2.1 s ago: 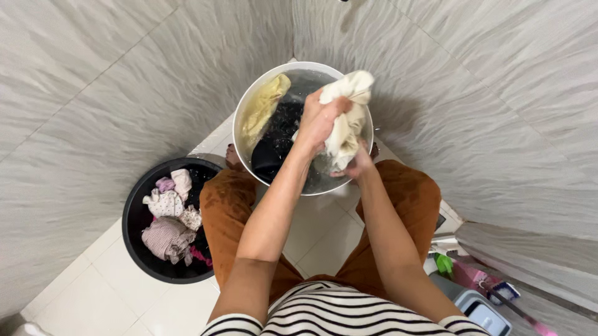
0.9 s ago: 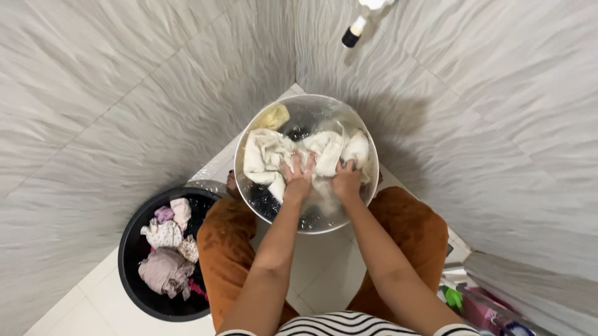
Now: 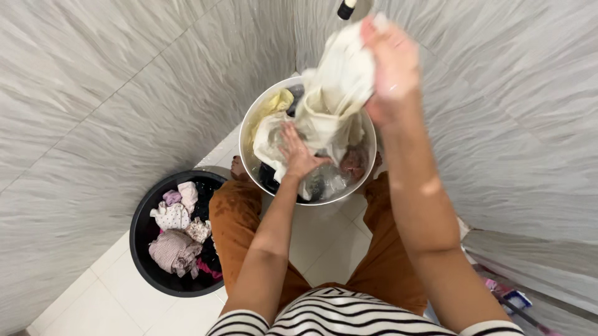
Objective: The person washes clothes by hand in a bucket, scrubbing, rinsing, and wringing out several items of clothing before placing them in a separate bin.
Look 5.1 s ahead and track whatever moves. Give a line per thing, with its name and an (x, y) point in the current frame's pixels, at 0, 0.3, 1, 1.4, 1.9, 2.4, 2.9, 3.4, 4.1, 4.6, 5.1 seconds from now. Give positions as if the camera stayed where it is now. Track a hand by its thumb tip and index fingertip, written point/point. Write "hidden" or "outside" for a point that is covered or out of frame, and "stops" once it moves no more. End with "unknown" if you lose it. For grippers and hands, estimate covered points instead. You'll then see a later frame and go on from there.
cream white garment: (329, 107) (354, 83) (312, 133) (310, 133) (317, 130) (322, 137) (325, 145) (338, 146) (327, 146) (324, 135) (319, 140)
left hand: (336, 160)/(291, 119) (301, 105)/(297, 92) (295, 154)/(305, 119) (294, 157)/(297, 139) (319, 127)/(313, 106) (292, 146)/(283, 135) (312, 168)/(327, 172) (343, 191)/(328, 148) (309, 158)/(301, 148) (315, 158)/(326, 162) (262, 164)/(289, 143)
right hand: (367, 29)/(360, 30) (443, 14)/(433, 6) (317, 133)/(327, 116) (310, 149)/(314, 141) (344, 141)/(317, 163) (362, 130)/(348, 117) (349, 129)/(332, 119) (340, 128)/(324, 123) (338, 144)/(326, 136) (330, 161)/(322, 151) (342, 125)/(330, 118)

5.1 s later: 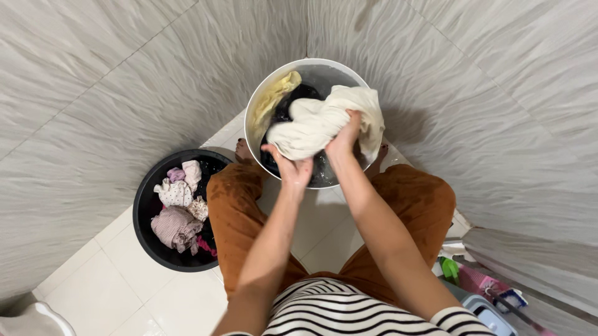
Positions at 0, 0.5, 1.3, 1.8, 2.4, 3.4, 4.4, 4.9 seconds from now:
cream white garment: (327, 123) (314, 111) (326, 132) (309, 123) (357, 93) (298, 96) (166, 210) (188, 197)
left hand: (267, 144)/(295, 125) (320, 117)/(310, 107) (333, 144)/(331, 133) (294, 106)/(297, 105) (360, 109)/(348, 76) (323, 144)/(309, 106) (170, 193)/(152, 206) (208, 149)/(210, 141)
right hand: (351, 109)/(340, 101) (340, 125)/(318, 131) (369, 125)/(352, 119) (358, 133)/(352, 127) (308, 163)/(305, 155) (319, 115)/(312, 98) (178, 192)/(174, 180) (209, 150)/(210, 148)

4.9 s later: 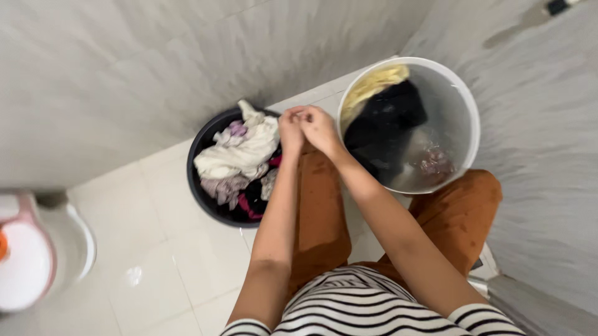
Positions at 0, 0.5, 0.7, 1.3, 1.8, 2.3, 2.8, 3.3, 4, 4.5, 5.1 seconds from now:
black garment: (385, 126) (408, 127) (404, 123) (448, 134) (440, 130) (468, 129) (460, 131) (442, 142) (257, 137) (285, 173) (300, 177)
navy blue garment: hidden hidden hidden hidden outside outside outside outside outside outside (434, 140)
left hand: (296, 118)/(300, 111) (395, 166)/(374, 127) (388, 160)/(380, 140) (435, 128)/(455, 112) (417, 100)/(422, 105) (464, 121)/(453, 104) (434, 106)/(439, 114) (426, 118)/(426, 126) (249, 138)/(230, 144) (270, 156)/(256, 176) (390, 131)/(390, 125)
right hand: (303, 120)/(305, 118) (407, 177)/(416, 159) (408, 160)/(417, 142) (463, 129)/(431, 127) (460, 132)/(447, 129) (499, 130)/(452, 117) (477, 121)/(479, 128) (455, 130)/(461, 135) (275, 136)/(284, 110) (275, 166)/(273, 155) (379, 157)/(390, 133)

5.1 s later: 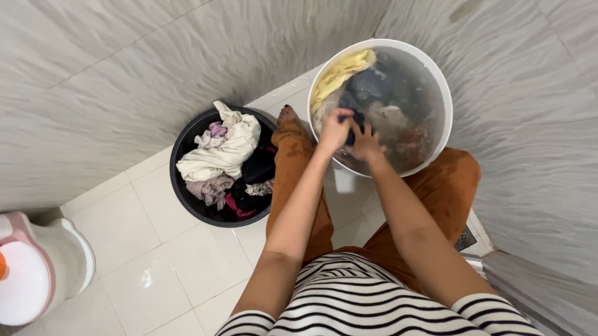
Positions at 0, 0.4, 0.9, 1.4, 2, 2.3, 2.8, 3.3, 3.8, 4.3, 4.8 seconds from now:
navy blue garment: (352, 126) (390, 131) (486, 115) (451, 132) (435, 133) (410, 149) (445, 153) (413, 145) (383, 144) (443, 131) (449, 153)
left hand: (348, 118)/(348, 112) (341, 114)/(350, 119) (382, 94)/(395, 93) (388, 115)/(388, 122) (352, 149)/(359, 143) (356, 154)/(357, 150) (368, 110)/(380, 100) (390, 160)/(390, 153) (365, 170)/(367, 152) (387, 159)/(386, 124) (416, 165)/(420, 131)
right hand: (344, 145)/(352, 120) (360, 133)/(359, 127) (385, 114)/(394, 107) (420, 103)/(418, 106) (391, 154)/(388, 136) (379, 163)/(375, 150) (411, 153)/(412, 137) (384, 157)/(388, 132) (366, 171)/(368, 160) (414, 118)/(408, 108) (427, 135)/(398, 135)

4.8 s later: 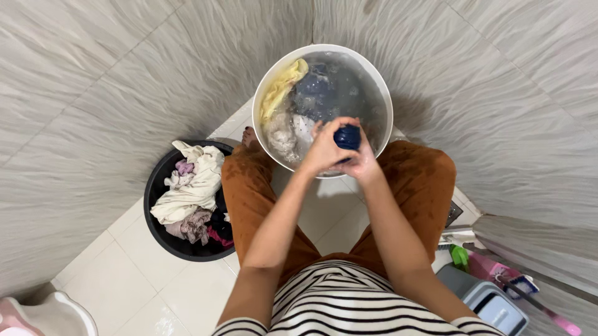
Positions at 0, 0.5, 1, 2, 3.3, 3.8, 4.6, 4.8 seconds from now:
navy blue garment: (347, 137) (338, 123) (337, 127) (192, 176) (179, 174) stops
white dotted garment: (305, 129) (305, 129) (305, 129) (305, 129) (313, 124) (316, 115) (320, 134) (318, 143)
left hand: (355, 152)/(348, 120) (325, 112)/(321, 113) (339, 112)/(345, 114) (175, 165)/(168, 176) (296, 113)/(318, 115) (312, 105)/(325, 103) (316, 152)/(313, 132) (312, 161)/(310, 144)
right hand: (361, 122)/(338, 128) (351, 114)/(350, 109) (341, 114)/(334, 118) (198, 171)/(194, 153) (320, 101)/(314, 107) (299, 119)/(308, 119) (331, 140)/(338, 117) (342, 156)/(334, 127)

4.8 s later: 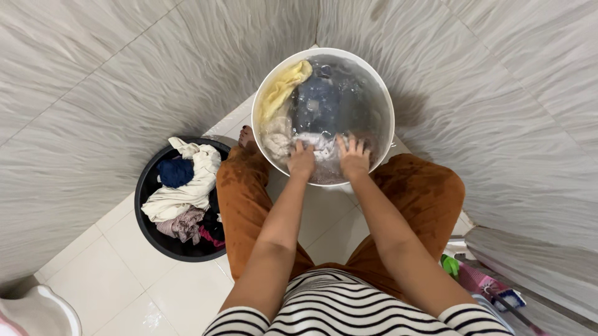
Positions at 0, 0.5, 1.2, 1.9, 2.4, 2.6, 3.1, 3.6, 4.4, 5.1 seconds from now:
white dotted garment: (320, 146) (328, 146) (342, 121) (343, 128) (321, 103) (327, 111) (348, 114) (346, 132) (178, 178) (186, 225)
left hand: (313, 164)/(312, 147) (341, 128)/(331, 108) (326, 132)/(319, 121) (338, 132)/(341, 117) (292, 92)/(307, 84) (333, 91)/(326, 86) (336, 93)/(335, 83) (348, 105)/(351, 113) (185, 171)/(170, 174) (264, 116)/(267, 113)
right hand: (343, 160)/(338, 131) (332, 128)/(335, 119) (367, 113)/(375, 98) (331, 155)/(345, 117) (331, 111)/(336, 91) (354, 109)/(332, 106) (355, 101)/(363, 101) (346, 118)/(349, 118) (201, 159)/(199, 153) (280, 149)/(282, 131)

